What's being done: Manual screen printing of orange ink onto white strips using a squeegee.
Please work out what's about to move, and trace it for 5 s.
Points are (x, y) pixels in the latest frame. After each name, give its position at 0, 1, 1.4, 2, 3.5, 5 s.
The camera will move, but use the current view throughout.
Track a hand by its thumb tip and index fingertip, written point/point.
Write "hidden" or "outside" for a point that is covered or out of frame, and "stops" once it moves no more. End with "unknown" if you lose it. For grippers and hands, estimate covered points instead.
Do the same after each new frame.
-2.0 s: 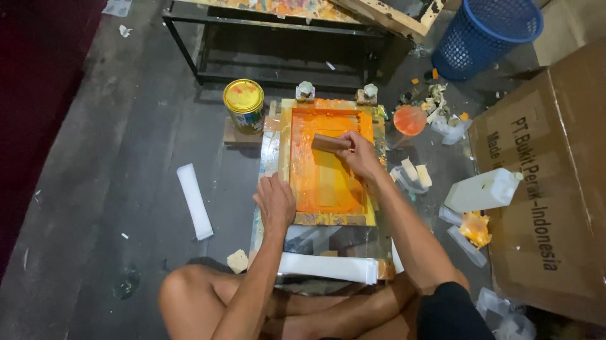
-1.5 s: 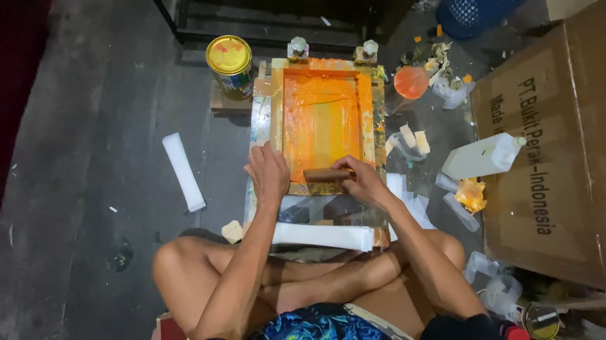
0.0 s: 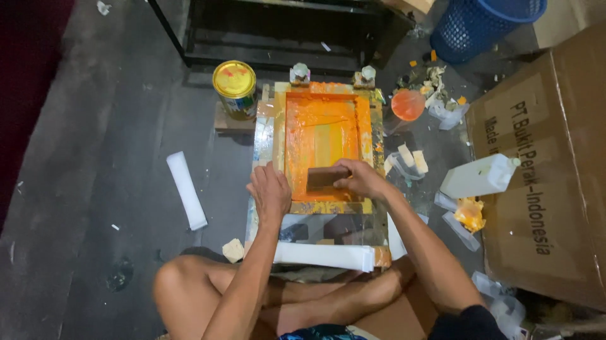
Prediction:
wooden squeegee: (328, 178) (327, 181) (327, 139) (391, 181) (488, 228) (329, 147)
left hand: (280, 172)/(274, 166) (278, 170)/(273, 165) (279, 167)/(275, 162) (328, 173)/(318, 155) (456, 223)/(458, 211) (290, 173)/(278, 168)
right hand: (335, 185)/(331, 174) (335, 189)/(331, 176) (332, 151)/(331, 139) (391, 192)/(400, 186) (487, 239)/(494, 237) (334, 154)/(332, 143)

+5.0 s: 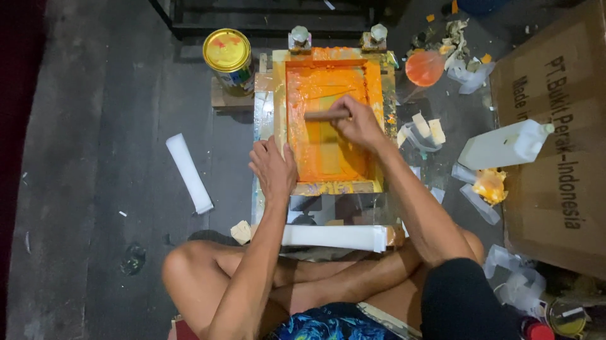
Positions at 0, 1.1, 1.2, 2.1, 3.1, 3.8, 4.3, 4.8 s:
wooden squeegee: (327, 115) (326, 146) (327, 164) (326, 149) (323, 156) (321, 96) (321, 166) (321, 91)
right hand: (333, 123)/(330, 111) (342, 155)/(332, 141) (346, 168)/(337, 158) (346, 159)/(336, 146) (346, 163)/(336, 153) (332, 110)/(330, 98) (342, 171)/(332, 159) (333, 108)/(329, 96)

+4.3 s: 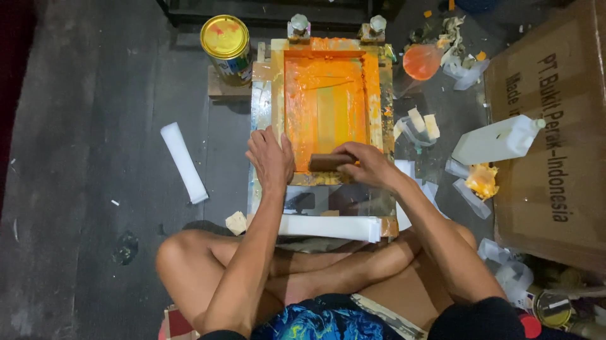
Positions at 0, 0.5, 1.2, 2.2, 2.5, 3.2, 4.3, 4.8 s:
wooden squeegee: (332, 162) (331, 95) (368, 134) (385, 139) stops
orange-inked wooden screen frame: (327, 112) (327, 112) (331, 110) (342, 103) (342, 94) (337, 110) stops
translucent white strip: hidden hidden hidden (338, 177) (337, 164) (353, 201) (176, 162) (191, 159)
left hand: (284, 133)/(273, 129) (284, 128)/(274, 125) (289, 148)/(278, 142) (305, 168)/(281, 142) (303, 146)/(276, 121) (301, 186)/(283, 160) (176, 178)/(179, 178) (179, 176)/(180, 174)
right hand: (345, 167)/(334, 155) (336, 102)/(332, 90) (373, 144)/(382, 140) (346, 214)/(347, 207) (330, 211)/(336, 207) (418, 189)/(405, 195) (191, 191)/(183, 187) (198, 172)/(198, 172)

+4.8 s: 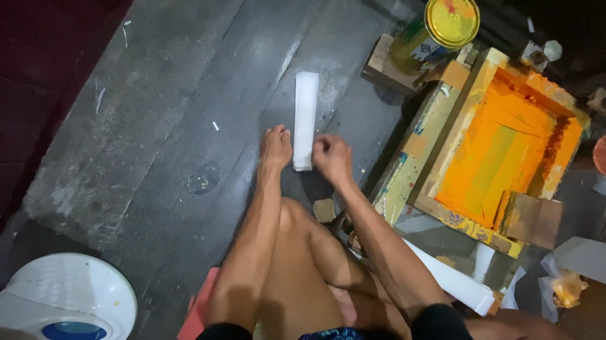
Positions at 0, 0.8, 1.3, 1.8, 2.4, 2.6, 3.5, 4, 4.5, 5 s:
orange-inked wooden screen frame: (500, 153) (500, 153) (500, 153) (500, 153) (500, 153) (500, 153) (500, 153) (530, 164) (567, 150) (563, 160)
translucent white strip: hidden hidden hidden hidden hidden hidden (494, 292) (530, 284) (498, 219) (510, 237)
stack of white strips: (447, 277) (447, 277) (447, 277) (435, 274) (432, 274) (438, 277) stops
left hand: (286, 132)/(283, 128) (299, 151)/(292, 127) (306, 134)/(301, 115) (432, 275)/(436, 250) (443, 283)/(443, 284) (470, 292)/(471, 295) (444, 235)/(434, 204) (497, 242)/(489, 207) (569, 217)/(557, 179) (553, 224)/(540, 183)
right hand: (318, 144)/(315, 143) (313, 143)/(314, 127) (338, 136)/(339, 122) (479, 295)/(487, 284) (469, 302)/(476, 289) (473, 304)/(479, 289) (555, 335)/(544, 321) (550, 326)/(549, 298) (463, 267)/(472, 245) (485, 276)/(490, 257)

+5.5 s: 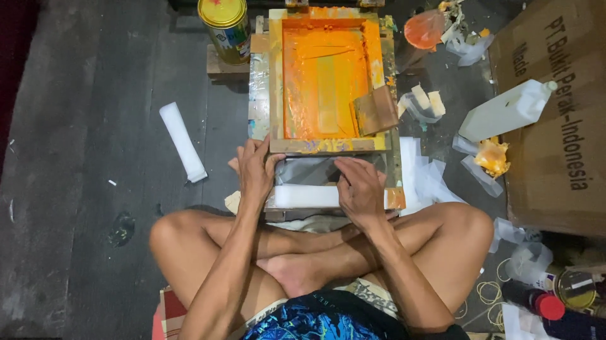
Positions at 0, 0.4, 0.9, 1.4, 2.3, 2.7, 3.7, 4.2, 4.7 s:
wooden squeegee: (376, 111) (372, 118) (334, 66) (314, 122) (316, 111) (318, 107) (317, 103) (316, 95) (317, 111)
left hand: (285, 154)/(272, 135) (288, 131)/(273, 124) (284, 110)/(268, 104) (278, 108)/(264, 104) (278, 104)/(264, 100) (276, 99)/(264, 98) stops
right hand: (342, 174)/(333, 162) (378, 132)/(398, 111) (340, 77)/(343, 68) (327, 126)/(327, 124) (331, 117)/(319, 110) (328, 113)/(323, 106) (326, 113)/(321, 104) (328, 103)/(317, 94) (328, 117)/(322, 112)

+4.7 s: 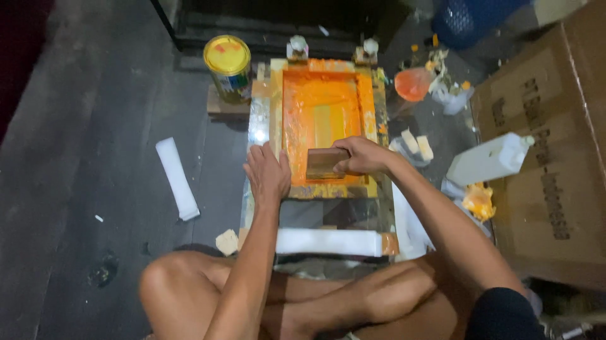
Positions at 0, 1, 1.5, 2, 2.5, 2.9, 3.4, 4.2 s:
wooden squeegee: (328, 162) (329, 163) (328, 123) (330, 166) (329, 109) (327, 177) (327, 103) (328, 160)
right hand: (338, 168)/(332, 163) (343, 171)/(334, 164) (336, 132)/(329, 120) (342, 174)/(335, 163) (334, 118)/(332, 106) (341, 185)/(334, 172) (331, 115)/(330, 100) (337, 169)/(332, 155)

